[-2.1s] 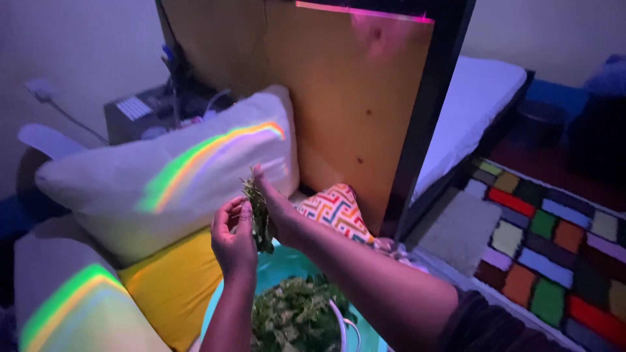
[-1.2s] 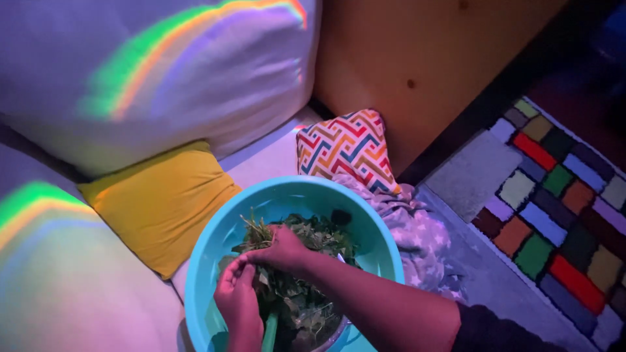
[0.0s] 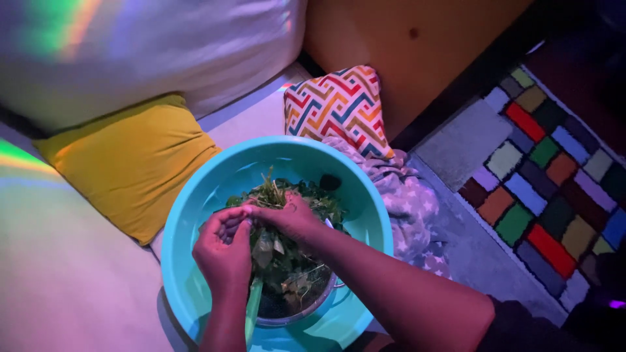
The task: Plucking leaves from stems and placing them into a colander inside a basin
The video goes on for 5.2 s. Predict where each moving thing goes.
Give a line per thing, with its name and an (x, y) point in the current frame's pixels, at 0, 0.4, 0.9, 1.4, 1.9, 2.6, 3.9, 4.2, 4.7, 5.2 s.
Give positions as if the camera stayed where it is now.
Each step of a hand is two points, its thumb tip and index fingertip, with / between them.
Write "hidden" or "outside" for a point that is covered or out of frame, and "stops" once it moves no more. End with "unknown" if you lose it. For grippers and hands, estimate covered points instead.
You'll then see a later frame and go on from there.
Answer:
bunch of leafy green stems: (273, 213) (299, 205) (316, 198) (306, 196) (305, 198) (320, 213) (341, 210) (337, 209) (325, 202) (317, 201)
left hand: (248, 220)/(241, 209) (264, 226)/(263, 213) (277, 212)/(274, 194) (287, 198)/(283, 189) (267, 204)/(265, 204) (297, 226)/(294, 225) (272, 199)/(289, 201) (294, 200)/(295, 194) (313, 206)/(307, 207) (308, 205)/(302, 207)
right hand: (249, 209)/(250, 204) (277, 195)/(283, 185) (298, 186)/(298, 184) (288, 178)/(280, 187) (294, 180)/(289, 179) (303, 226)/(305, 207) (325, 199)/(318, 196) (321, 203)/(312, 196) (311, 188)/(303, 193) (300, 186)/(291, 196)

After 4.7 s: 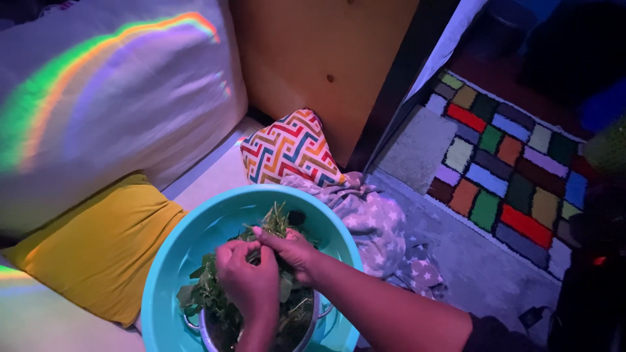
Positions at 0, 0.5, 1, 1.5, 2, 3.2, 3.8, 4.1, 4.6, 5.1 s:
bunch of leafy green stems: (277, 240) (273, 240) (285, 258) (292, 266) (296, 253) (299, 246) (301, 242) (293, 243) (297, 234) (290, 239)
left hand: (264, 246)/(258, 248) (259, 246)/(254, 250) (263, 286)/(266, 281) (276, 269)/(269, 254) (262, 261)/(258, 252) (265, 267)/(264, 252) (255, 265)/(244, 236) (270, 257)/(271, 235) (267, 256)/(266, 236) (274, 260)/(261, 222)
right hand: (259, 230)/(257, 235) (252, 229)/(248, 241) (269, 260)/(275, 250) (281, 268)/(279, 257) (283, 256)/(287, 240) (283, 245)/(277, 242) (283, 237)/(285, 236) (277, 241)/(278, 235) (278, 226)/(282, 228) (271, 241)/(275, 236)

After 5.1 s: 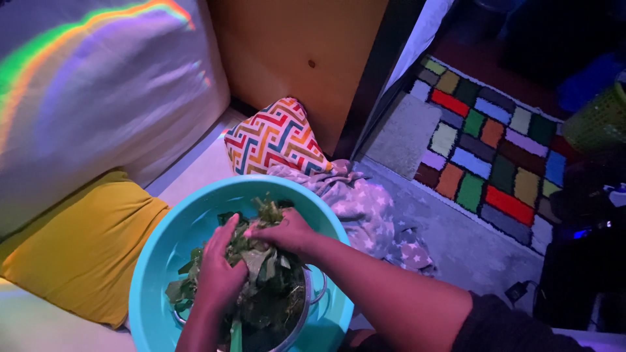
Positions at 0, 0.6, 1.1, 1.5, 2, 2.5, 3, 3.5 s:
bunch of leafy green stems: (267, 233) (271, 236) (261, 234) (263, 234) (259, 252) (263, 237) stops
left hand: (252, 255)/(236, 216) (212, 251)/(210, 248) (239, 226)/(234, 224) (236, 230)/(231, 226) (237, 237)/(232, 229) (214, 232)/(209, 229) (247, 241)/(243, 231) (241, 250)/(233, 246)
right hand: (247, 236)/(252, 230) (253, 237)/(259, 234) (243, 223)/(241, 236) (240, 224)/(246, 239) (237, 253)/(240, 260) (247, 223)/(250, 239) (245, 217)/(241, 235) (241, 223)/(239, 231)

